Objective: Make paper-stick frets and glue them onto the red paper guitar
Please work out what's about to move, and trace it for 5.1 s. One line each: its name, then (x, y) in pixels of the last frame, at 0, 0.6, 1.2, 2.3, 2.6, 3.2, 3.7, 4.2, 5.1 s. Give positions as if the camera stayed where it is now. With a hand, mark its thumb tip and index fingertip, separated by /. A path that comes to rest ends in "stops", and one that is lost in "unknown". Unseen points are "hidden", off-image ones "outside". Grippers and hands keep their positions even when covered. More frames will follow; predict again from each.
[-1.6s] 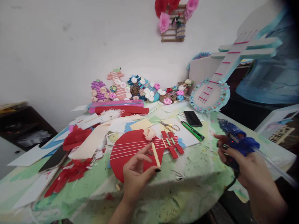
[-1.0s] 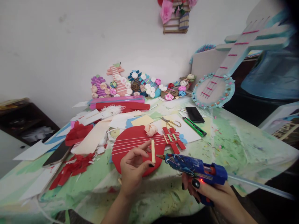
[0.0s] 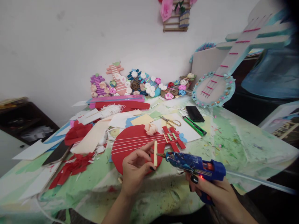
blue hot glue gun: (198, 168) (198, 160) (198, 158) (185, 167) (185, 167) (188, 168) (188, 168) (188, 169) (188, 165)
left hand: (155, 162)/(149, 164) (159, 168)/(151, 170) (156, 165)/(151, 166) (154, 157)/(149, 159) (153, 158)/(150, 159) (154, 158)/(150, 160) (155, 158)/(150, 160) (155, 158)/(151, 160) (156, 161)/(152, 164)
right hand: (194, 177)/(193, 190) (192, 168)/(194, 184) (192, 166)/(188, 178) (186, 175)/(183, 185) (187, 175)/(183, 185) (188, 178)/(185, 190) (188, 178)/(187, 192) (188, 178)/(183, 187) (185, 172)/(180, 181)

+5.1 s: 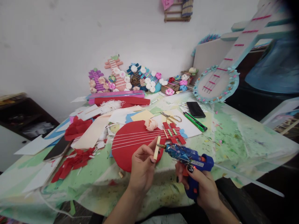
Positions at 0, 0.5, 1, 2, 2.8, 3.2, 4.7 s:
blue hot glue gun: (191, 159) (193, 156) (196, 169) (231, 128) (231, 131) stops
cream rolled paper stick: (157, 147) (160, 151) (158, 149) (148, 144) (147, 143) (142, 138) (152, 121)
red paper guitar: (140, 141) (140, 141) (140, 141) (140, 141) (142, 138) (140, 133) (132, 125)
left hand: (157, 156)/(152, 158) (161, 160)/(153, 161) (161, 156)/(153, 159) (147, 150)/(143, 154) (147, 149)/(142, 153) (141, 143)/(138, 147) (152, 130)/(150, 128)
right hand: (186, 167)/(181, 175) (189, 163)/(183, 169) (194, 181)/(188, 196) (225, 132)/(230, 132) (160, 163)/(157, 158) (155, 152)/(155, 148) (149, 139)/(152, 136)

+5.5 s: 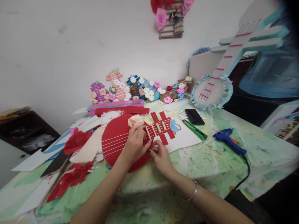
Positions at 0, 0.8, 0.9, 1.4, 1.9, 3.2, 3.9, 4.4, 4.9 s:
cream rolled paper stick: (148, 133) (148, 132) (148, 132) (148, 132) (148, 132) (149, 132) (143, 104) (142, 105) (141, 105)
red paper guitar: (131, 138) (131, 138) (131, 138) (132, 138) (132, 138) (131, 138) (145, 115) (143, 117) (142, 117)
left hand: (149, 139)/(148, 138) (148, 138)/(148, 133) (148, 138)/(148, 132) (148, 138)/(149, 132) (149, 138)/(150, 131) (146, 139)/(149, 132) (132, 107)/(130, 102) (137, 106)/(136, 109) (135, 106)/(135, 110)
right hand: (149, 152)/(152, 148) (149, 152)/(152, 149) (149, 151)/(152, 148) (149, 151)/(152, 148) (149, 152)/(151, 148) (149, 150)/(154, 147) (165, 107)/(158, 105) (153, 104)/(150, 103) (148, 103)/(147, 103)

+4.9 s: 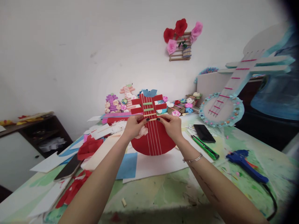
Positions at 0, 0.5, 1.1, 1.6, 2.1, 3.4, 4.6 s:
cream rolled paper stick: (152, 119) (152, 120) (152, 120) (152, 119) (152, 120) (154, 123) (155, 138)
red paper guitar: (153, 130) (153, 130) (153, 130) (153, 130) (153, 130) (154, 132) (155, 139)
left hand: (147, 120)/(146, 123) (149, 120)/(147, 122) (149, 120)/(147, 123) (148, 119)/(149, 118) (150, 120)/(148, 118) (151, 125)/(150, 121) (152, 139)/(153, 134)
right hand: (159, 118)/(158, 117) (160, 118)/(159, 117) (160, 119)/(158, 117) (161, 118)/(159, 118) (160, 118)/(159, 118) (161, 123)/(161, 122) (162, 140)/(162, 135)

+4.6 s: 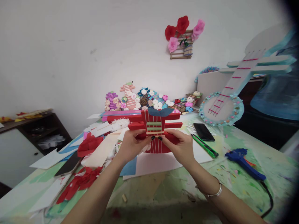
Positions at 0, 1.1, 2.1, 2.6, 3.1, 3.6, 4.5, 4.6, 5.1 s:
cream rolled paper stick: (156, 136) (154, 113) (161, 111) (169, 109) hidden hidden (153, 104) (153, 110) hidden
red paper guitar: (156, 137) (155, 128) (160, 126) (166, 124) (152, 121) (150, 119) (148, 117) (147, 121) (147, 127)
blue paper square: (129, 167) (129, 167) (129, 167) (127, 164) (137, 138) (142, 136) (140, 139) (140, 140) (155, 143)
left hand: (153, 137)/(154, 132) (133, 134)/(137, 130) (122, 147)/(126, 141) (127, 159)/(126, 152) (130, 133)/(130, 133) (131, 136)/(131, 136) (133, 140)/(135, 141) (135, 141)/(137, 141) (148, 152)/(149, 155)
right hand: (163, 137)/(163, 133) (171, 125)/(169, 123) (174, 126)/(174, 124) (179, 126)/(179, 124) (164, 123)/(163, 122) unknown

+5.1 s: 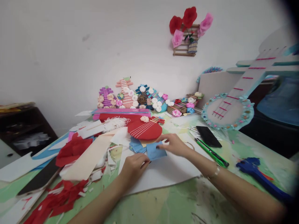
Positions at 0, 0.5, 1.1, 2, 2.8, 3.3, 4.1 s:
blue paper square: (156, 151) (156, 157) (154, 153) (156, 154) (155, 153) (153, 152) (152, 152)
left hand: (147, 161)/(148, 165) (150, 168)/(152, 171) (154, 165)/(155, 168) (159, 165)/(159, 165) (158, 162)/(157, 167) (155, 162)/(156, 167) (157, 163)/(159, 165)
right hand: (160, 146)/(160, 142) (165, 165)/(164, 169) (164, 160)/(161, 164) (164, 162)/(161, 165) (161, 160)/(161, 165) (159, 164)/(161, 167) (160, 161)/(160, 168)

